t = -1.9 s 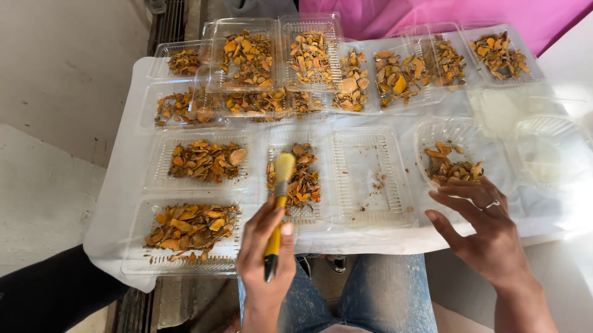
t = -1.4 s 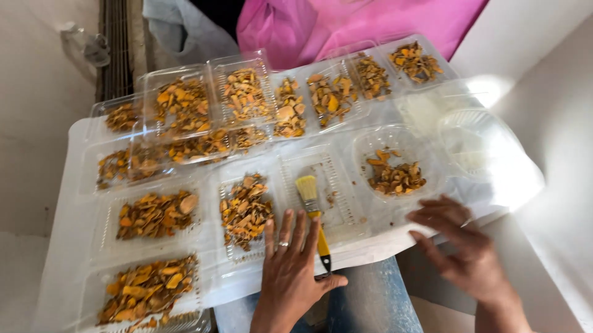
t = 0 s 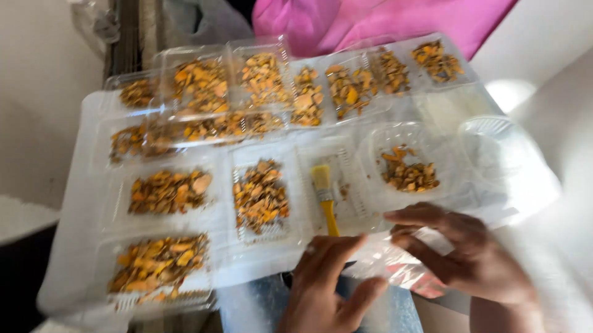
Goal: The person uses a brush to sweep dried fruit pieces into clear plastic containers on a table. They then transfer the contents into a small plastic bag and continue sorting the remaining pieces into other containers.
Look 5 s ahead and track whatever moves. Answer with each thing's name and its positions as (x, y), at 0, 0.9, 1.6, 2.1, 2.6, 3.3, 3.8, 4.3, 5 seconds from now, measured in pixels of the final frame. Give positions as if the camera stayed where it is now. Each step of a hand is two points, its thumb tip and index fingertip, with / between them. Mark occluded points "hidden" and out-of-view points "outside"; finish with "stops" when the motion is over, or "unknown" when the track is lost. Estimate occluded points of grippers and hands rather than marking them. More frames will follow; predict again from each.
small clear plastic bag: (394, 264) (398, 297) (399, 291) (422, 286) (449, 280) (494, 239) (495, 183) (449, 146) (452, 147)
small pile of dried orange slices: (408, 172) (408, 172) (408, 172) (408, 172) (408, 172) (421, 175) (414, 184) (406, 169) (406, 177)
left hand: (380, 279)/(363, 237) (378, 311)/(380, 310) (366, 293)/(362, 289) (398, 319)/(400, 292) (416, 319)/(451, 288) (433, 186)/(419, 166) (397, 182)/(411, 176) (417, 141)/(421, 129) (448, 128)/(453, 121)
right hand: (406, 246)/(391, 218) (363, 303)/(373, 253) outside/(357, 268) (378, 312)/(394, 267) (422, 284)/(450, 245) (465, 253)/(514, 199) (465, 204)/(534, 138) (437, 173)/(466, 111) (420, 171)/(461, 108)

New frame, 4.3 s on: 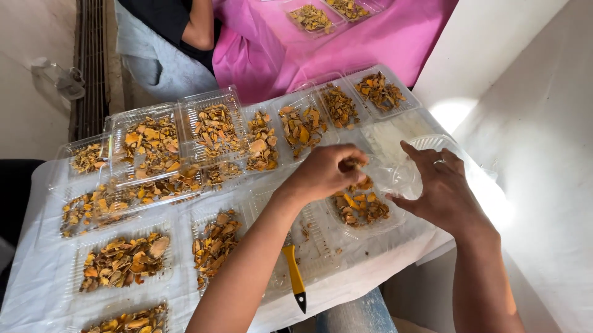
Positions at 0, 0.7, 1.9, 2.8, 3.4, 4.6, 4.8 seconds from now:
small clear plastic bag: (397, 176) (397, 178) (416, 180) (407, 180) (412, 187) (410, 192) (423, 186)
small pile of dried orange slices: (359, 203) (362, 211) (370, 213) (368, 212) (379, 216) (370, 220) (418, 182)
left hand: (363, 178)/(366, 165) (384, 165)/(390, 157) (348, 206)/(363, 187) (388, 145)/(395, 137) (370, 226)/(374, 204) (409, 157)/(416, 155) (381, 146)/(389, 138)
right hand: (391, 203)/(405, 143) (374, 203)/(398, 143) (397, 204)/(423, 143) (382, 195)/(422, 140) (389, 204)/(417, 148) (378, 209)/(413, 151) (389, 209)/(446, 147)

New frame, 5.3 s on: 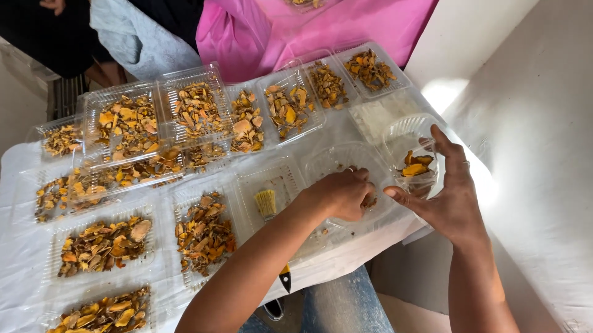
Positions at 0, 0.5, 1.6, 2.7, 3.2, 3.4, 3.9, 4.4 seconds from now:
small clear plastic bag: (412, 168) (404, 173) (389, 178) (423, 177) (424, 180) (420, 179) (419, 182) (414, 182)
small pile of dried orange slices: (415, 166) (404, 171) (389, 182) (425, 179) (425, 182) (422, 182) stops
left hand: (359, 206)/(364, 208) (344, 217)/(350, 196) (394, 163)/(387, 165) (369, 149)/(378, 143) (339, 196)/(349, 196) (349, 201)/(343, 186) (342, 200)/(346, 197) (334, 214)/(351, 204)
right hand: (391, 193)/(436, 128) (382, 202)/(420, 133) (363, 201)/(400, 137) (394, 185)/(454, 138) (397, 189)/(449, 140) (393, 190)/(442, 141) (392, 194)/(440, 142) (390, 198)/(435, 141)

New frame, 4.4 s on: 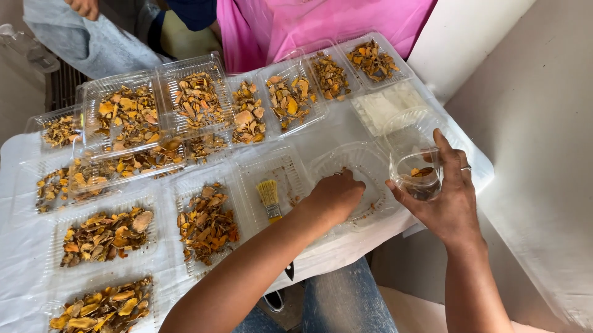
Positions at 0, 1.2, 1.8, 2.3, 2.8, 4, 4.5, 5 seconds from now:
small clear plastic bag: (417, 173) (408, 171) (409, 178) (404, 179) (436, 179) (435, 185) (416, 197) (381, 241)
small pile of dried orange slices: (421, 176) (407, 172) (407, 178) (402, 179) (431, 178) (430, 185) (416, 198) (381, 243)
left hand: (336, 207)/(352, 196) (352, 151)/(360, 150) (331, 198)/(337, 200) (365, 168)/(361, 175) (325, 190)/(332, 192) (368, 204)/(368, 203) (405, 192)/(405, 198) (382, 289)/(387, 239)
right hand: (392, 189)/(438, 131) (383, 191)/(433, 131) (386, 199)/(429, 139) (384, 203)/(424, 141) (400, 193)/(472, 142) (403, 200)/(466, 145) (384, 212)/(440, 154) (351, 239)/(404, 197)

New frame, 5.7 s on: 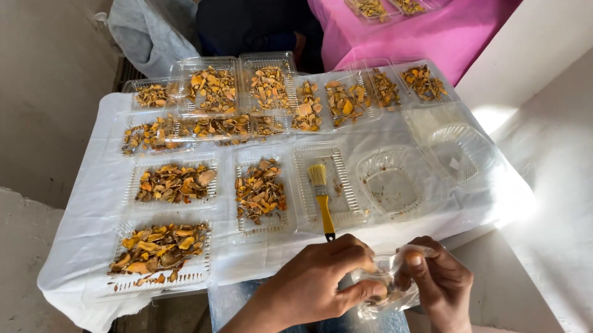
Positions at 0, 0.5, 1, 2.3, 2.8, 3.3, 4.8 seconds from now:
small clear plastic bag: (387, 282) (358, 280) (354, 284) (99, 230) (98, 217) (77, 217) (77, 217)
small pile of dried orange slices: (382, 292) (353, 293) (351, 292) (102, 229) (99, 219) (77, 219) (77, 219)
left hand: (381, 293)/(373, 271) (367, 259)/(363, 256) (350, 249)/(350, 249) (84, 226)/(62, 223) (87, 192)/(79, 197) (188, 260)/(176, 248) (318, 233)/(322, 211)
right hand: (412, 259)/(398, 261) (376, 256)/(373, 260) (376, 263)/(375, 257) (389, 227)/(368, 207) unknown

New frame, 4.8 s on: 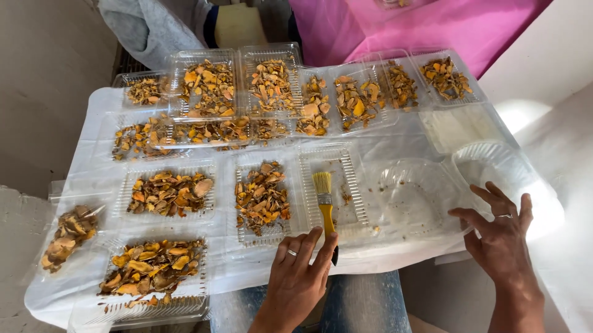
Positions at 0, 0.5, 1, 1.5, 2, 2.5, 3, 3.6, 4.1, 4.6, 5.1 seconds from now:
yellow-handled paintbrush: (326, 213) (295, 223) (289, 226) (295, 222) (305, 270) (329, 297) (294, 321) (222, 263) (210, 183) (220, 176) (244, 267)
round clear plastic clamshell container: (451, 185) (419, 158) (391, 126) (447, 182) (456, 185) (483, 185) (479, 188) (464, 185) (454, 186) (453, 184) (445, 184)
rectangular clear clamshell container with dried slices: (296, 194) (296, 194) (296, 194) (296, 194) (296, 194) (326, 226) (359, 251) (322, 239) (288, 220) (295, 209) (297, 215)
left hand: (329, 255)/(334, 234) (289, 264)/(289, 240) (286, 265)/(288, 243) (297, 266)/(301, 245) (362, 268)/(353, 250) (377, 292)/(374, 275) (315, 307)/(319, 294) (252, 254)/(255, 230) (237, 181)/(256, 168) (249, 164)/(259, 150) (291, 261)/(283, 216)
right hand: (473, 226)/(453, 213) (451, 180)/(426, 184) (368, 168)/(362, 175) (501, 202)/(464, 201) (510, 209)/(478, 200) (541, 222)/(506, 201) (537, 222)/(507, 203) (516, 225)/(488, 200) (506, 223)/(477, 203) (471, 217)/(448, 204) (444, 236)/(436, 206)

